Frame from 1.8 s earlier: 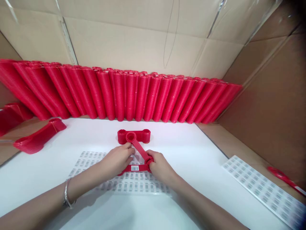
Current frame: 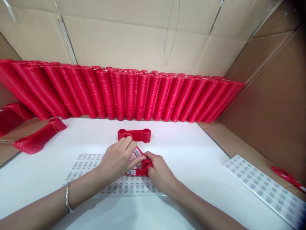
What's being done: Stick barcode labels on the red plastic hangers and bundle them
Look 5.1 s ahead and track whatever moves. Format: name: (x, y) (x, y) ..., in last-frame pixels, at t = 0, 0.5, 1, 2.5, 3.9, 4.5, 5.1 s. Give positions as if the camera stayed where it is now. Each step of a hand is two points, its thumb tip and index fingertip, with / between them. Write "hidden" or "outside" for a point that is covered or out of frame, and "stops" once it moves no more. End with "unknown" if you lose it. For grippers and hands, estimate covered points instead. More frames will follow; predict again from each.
bunch of red plastic hangers: (140, 165) (138, 162) (139, 159) (137, 164) (137, 158) (137, 165) (136, 167)
sheet of barcode labels: (117, 177) (117, 177) (117, 177) (117, 177) (117, 177) (116, 184) (120, 177)
left hand: (141, 155)/(132, 152) (131, 137)/(132, 134) (128, 149)/(128, 155) (139, 149)/(136, 153) (121, 144)/(126, 145) (126, 156)/(125, 163) (137, 152)/(133, 157)
right hand: (151, 169)/(146, 166) (152, 168)/(143, 164) (151, 166)/(142, 160) (151, 166)/(143, 164) (151, 167)/(141, 159) (148, 170)/(142, 168) (149, 171)/(142, 169)

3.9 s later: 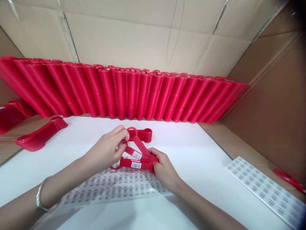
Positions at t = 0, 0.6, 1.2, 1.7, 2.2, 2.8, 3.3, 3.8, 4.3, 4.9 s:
bunch of red plastic hangers: (138, 157) (137, 165) (137, 167) (135, 167) (135, 166) (134, 166) (134, 168) (132, 172) (132, 172) (133, 175)
sheet of barcode labels: (117, 182) (117, 183) (121, 177) (121, 177) (121, 177) (121, 177) (125, 175) stops
left hand: (122, 143)/(127, 144) (127, 155)/(126, 163) (139, 151)/(134, 157) (138, 151)/(135, 157) (134, 143)/(132, 136) (121, 149)/(123, 153) (126, 155)/(124, 163) (137, 152)/(133, 158) (138, 151)/(136, 157) (140, 156)/(131, 150)
right hand: (152, 166)/(142, 159) (149, 170)/(143, 168) (150, 170)/(143, 168) (150, 171)/(143, 168) (151, 172)/(142, 167) (150, 172)/(140, 167) (149, 171)/(141, 167) (149, 173)/(140, 170) stops

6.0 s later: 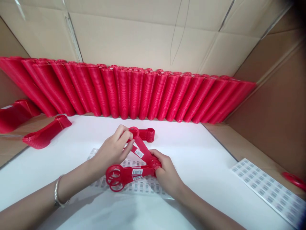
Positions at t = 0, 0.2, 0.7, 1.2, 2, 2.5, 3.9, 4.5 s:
bunch of red plastic hangers: (137, 164) (137, 165) (135, 172) (139, 167) (136, 170) (135, 172) (135, 168) (134, 171)
sheet of barcode labels: (129, 173) (129, 173) (133, 178) (134, 173) stops
left hand: (132, 141)/(132, 142) (128, 148)/(128, 151) (125, 153)/(124, 157) (125, 156)/(125, 160) (140, 150)/(137, 155) (140, 150)/(137, 154) (125, 149)/(129, 153) (129, 152)/(126, 157)
right hand: (155, 169)/(141, 157) (154, 169)/(142, 158) (152, 172)/(143, 168) (156, 167)/(147, 163) (154, 170)/(143, 166) (153, 172)/(143, 167) (153, 170)/(139, 159) (150, 170)/(139, 165)

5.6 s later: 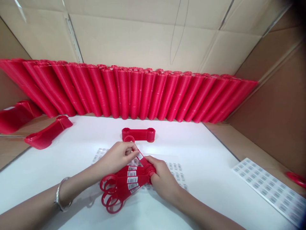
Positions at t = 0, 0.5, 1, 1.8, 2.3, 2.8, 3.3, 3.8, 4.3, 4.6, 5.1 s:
bunch of red plastic hangers: (133, 175) (132, 176) (134, 169) (134, 171) (135, 170) (134, 170) (133, 172) (133, 172) (135, 166) (133, 170) (133, 173)
sheet of barcode labels: (139, 172) (139, 172) (139, 172) (138, 173) (138, 178) (140, 177) (140, 177) (140, 177) (140, 177) (140, 177) (139, 181)
left hand: (139, 152)/(137, 157) (142, 154)/(136, 139) (128, 136)/(134, 136) (120, 153)/(122, 156) (131, 151)/(127, 155) (139, 150)/(137, 155) (139, 151)/(137, 155) (140, 147)/(133, 134) (130, 142)/(131, 142) (125, 147)/(126, 152) (123, 154)/(126, 156)
right hand: (152, 176)/(138, 169) (152, 177)/(137, 167) (152, 171)/(139, 162) (152, 172)/(139, 161) (152, 170)/(140, 162) (152, 172)/(139, 162) (153, 173)/(139, 162) (153, 176)/(137, 162) (154, 169)/(140, 155) (150, 174)/(136, 159) (151, 174)/(137, 162)

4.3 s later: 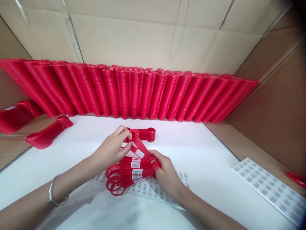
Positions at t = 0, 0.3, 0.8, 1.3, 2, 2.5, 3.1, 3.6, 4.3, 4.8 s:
bunch of red plastic hangers: (135, 165) (133, 169) (133, 173) (133, 173) (133, 173) (133, 174) (133, 170) (133, 170) (131, 173) (131, 174)
left hand: (131, 141)/(131, 142) (126, 147)/(126, 151) (124, 154)/(126, 156) (136, 148)/(132, 154) (139, 149)/(138, 155) (143, 157)/(137, 149) (130, 140)/(132, 136) (122, 150)/(129, 148) (140, 153)/(136, 157) (140, 152)/(136, 157)
right hand: (154, 169)/(141, 154) (151, 173)/(137, 158) (151, 173)/(138, 162) (150, 173)/(138, 163) (152, 175)/(137, 164) (154, 176)/(137, 163) (153, 174)/(137, 159) (152, 173)/(137, 159) (150, 174)/(136, 162) (151, 176)/(136, 163)

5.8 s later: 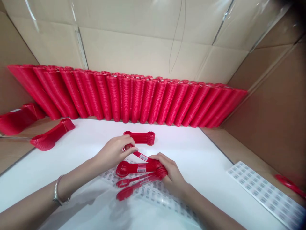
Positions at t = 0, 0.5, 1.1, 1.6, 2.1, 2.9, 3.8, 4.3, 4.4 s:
bunch of red plastic hangers: (140, 171) (147, 174) (146, 175) (147, 167) (173, 134) (179, 139) stops
bunch of red plastic hangers: (139, 136) (139, 136) (139, 136) (139, 136) (139, 136) (144, 138) (139, 148) stops
sheet of barcode labels: (145, 184) (145, 184) (145, 184) (145, 184) (145, 184) (145, 184) (158, 180) (163, 182) (163, 182)
left hand: (137, 149)/(133, 151) (143, 194)/(142, 162) (133, 181)/(137, 175) (145, 173)/(143, 170) (144, 136)/(144, 126) (139, 140)/(134, 141) (144, 194)/(154, 187) (135, 162)/(135, 166) (135, 162)/(135, 168)
right hand: (158, 169)/(146, 162) (164, 171)/(156, 166) (167, 195)/(152, 170) (161, 173)/(156, 170) (175, 139)/(174, 138) (156, 140)/(152, 130) (151, 163)/(147, 162) (152, 164)/(147, 163) (152, 165)/(148, 163)

